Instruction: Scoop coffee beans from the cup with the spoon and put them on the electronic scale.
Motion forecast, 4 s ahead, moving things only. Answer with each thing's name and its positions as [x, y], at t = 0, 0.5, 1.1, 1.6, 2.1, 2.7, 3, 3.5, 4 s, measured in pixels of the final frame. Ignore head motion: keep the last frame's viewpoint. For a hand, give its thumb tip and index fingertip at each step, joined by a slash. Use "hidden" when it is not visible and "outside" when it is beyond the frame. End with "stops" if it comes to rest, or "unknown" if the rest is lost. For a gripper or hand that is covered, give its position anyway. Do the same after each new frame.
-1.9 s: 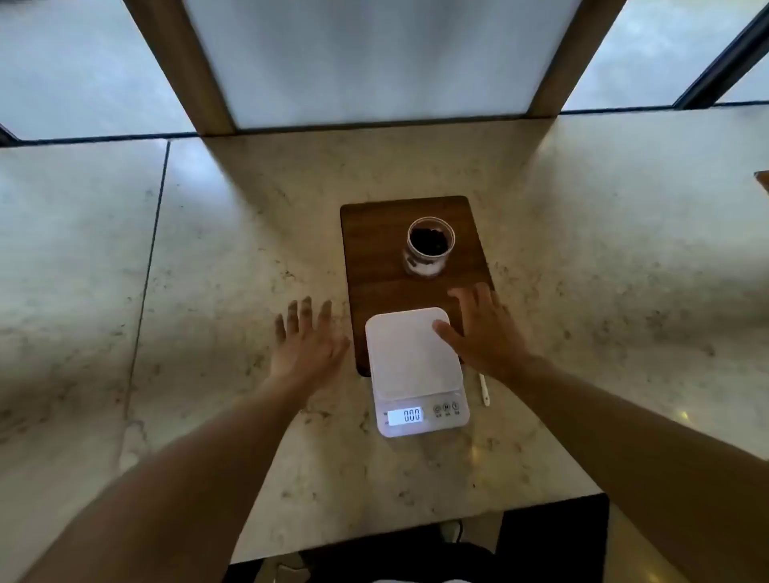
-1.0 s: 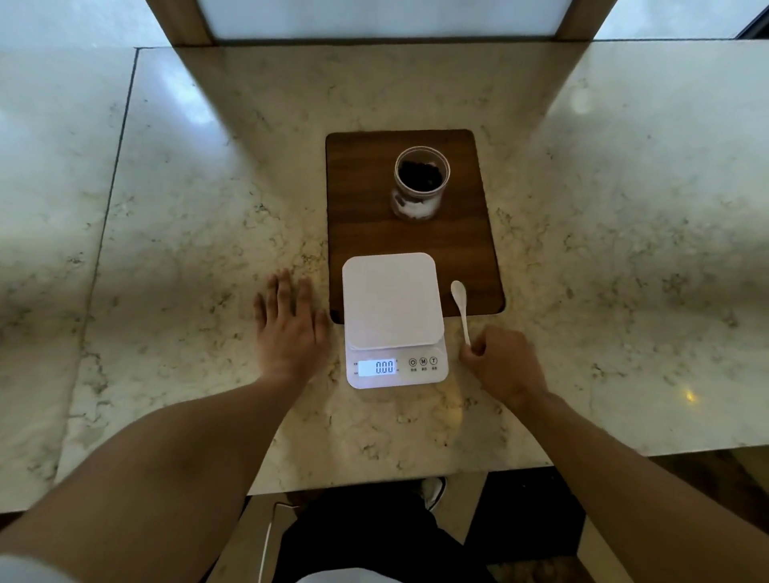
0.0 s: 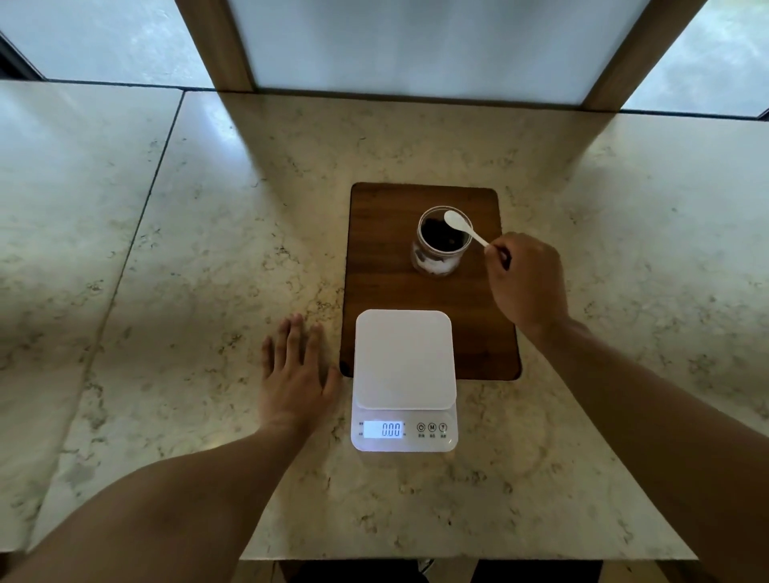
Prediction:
white plastic spoon: [476, 237] [466, 236] [461, 240] [461, 238] [460, 240] [465, 243] [469, 245] [467, 273] [446, 336]
spoonful of coffee beans: hidden hidden hidden hidden [438, 230] [440, 229] [442, 230] [438, 255] [414, 319]
right hand: [492, 244]/[491, 254] [486, 236]/[489, 247] [482, 235]/[481, 254] [482, 239]/[481, 254] [477, 242]/[477, 251] [483, 250]/[480, 257] [496, 257]/[489, 257] [494, 276]/[484, 294] [473, 336]/[464, 355]

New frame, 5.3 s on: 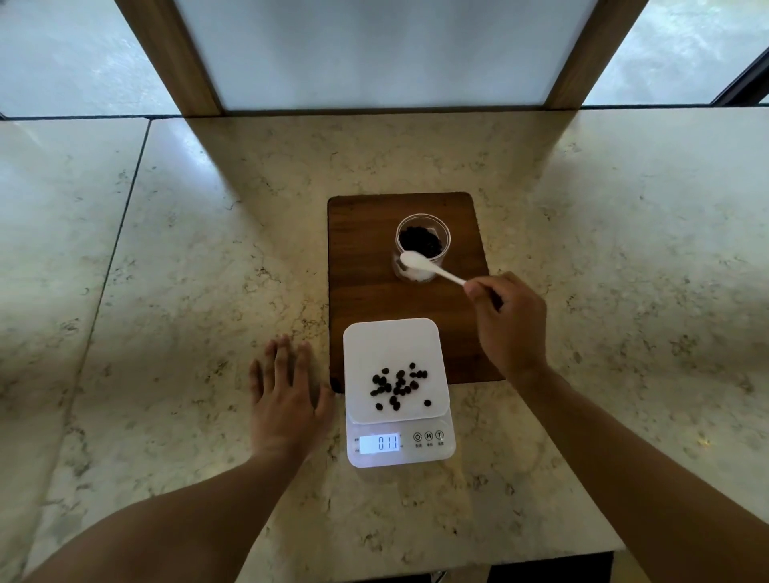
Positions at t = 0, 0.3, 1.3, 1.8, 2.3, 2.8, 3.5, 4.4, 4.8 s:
white plastic spoon: [440, 272] [446, 235] [437, 245] [434, 251] [436, 248] [437, 247] [444, 244] [435, 248] [435, 244]
right hand: [471, 280]/[468, 281] [466, 237]/[466, 244] [456, 242]/[462, 254] [456, 253]/[452, 267] [459, 249]/[451, 262] [462, 255]/[456, 267] [472, 244]/[468, 257] [456, 244]/[456, 260] [463, 246]/[457, 258]

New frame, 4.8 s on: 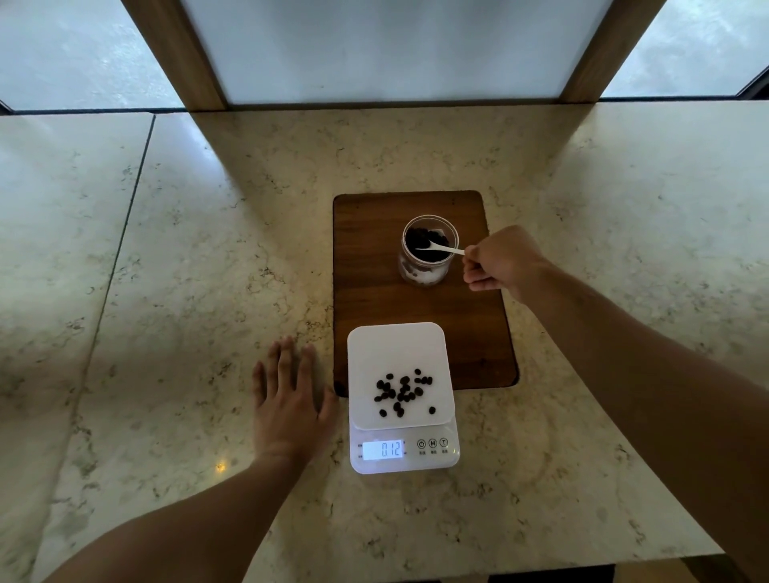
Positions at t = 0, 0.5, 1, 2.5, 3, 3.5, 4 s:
white plastic spoon: [442, 248] [446, 249] [454, 282] [460, 366] [493, 397] [479, 392] [483, 396]
spoonful of coffee beans: [419, 240] [424, 239] [427, 271] [405, 376] stops
right hand: [472, 250]/[465, 262] [477, 257]/[469, 268] [488, 286]/[481, 302] [482, 388]/[473, 386] [493, 422]/[484, 429] [486, 415]/[483, 424] [492, 413]/[492, 434]

